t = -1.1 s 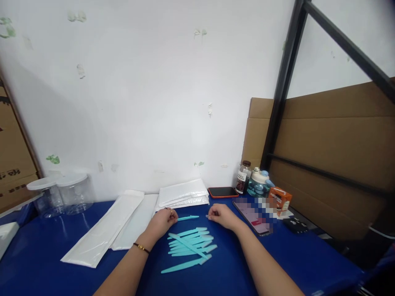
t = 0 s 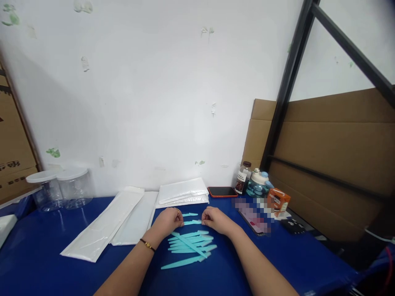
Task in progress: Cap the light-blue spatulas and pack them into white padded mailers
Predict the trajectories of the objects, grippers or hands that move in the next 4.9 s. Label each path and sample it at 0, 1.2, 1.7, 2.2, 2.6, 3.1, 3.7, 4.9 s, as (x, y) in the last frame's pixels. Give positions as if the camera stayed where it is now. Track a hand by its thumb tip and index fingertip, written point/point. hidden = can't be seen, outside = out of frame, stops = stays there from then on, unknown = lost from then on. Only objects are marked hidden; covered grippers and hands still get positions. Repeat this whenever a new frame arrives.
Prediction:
light-blue spatula: (192, 223) (187, 216) (187, 216) hidden hidden hidden hidden hidden
light-blue spatula: (192, 235) (192, 235) (192, 235) (192, 235) (192, 235) (186, 219) hidden hidden
light-blue spatula: (189, 245) (178, 235) (183, 205) (186, 211) (182, 213) (188, 212) stops
light-blue spatula: hidden (188, 239) (188, 239) (188, 239) (188, 239) (187, 238) (192, 225) (188, 219)
light-blue spatula: hidden (192, 242) (192, 242) (192, 242) (192, 242) (192, 242) (192, 242) (187, 223)
left hand: (182, 225)/(181, 226) (177, 219)/(179, 218) (180, 208)/(178, 213) (181, 208)/(178, 209) (175, 218)/(172, 213) (183, 222)/(184, 216) (182, 223)/(183, 228) (178, 223)/(177, 226)
right hand: (205, 223)/(204, 223) (209, 218)/(207, 219) (202, 213)/(199, 214) (199, 217)/(199, 223) (211, 217)/(210, 216) (202, 234)/(202, 233) (202, 223)/(202, 224) (209, 224)/(209, 226)

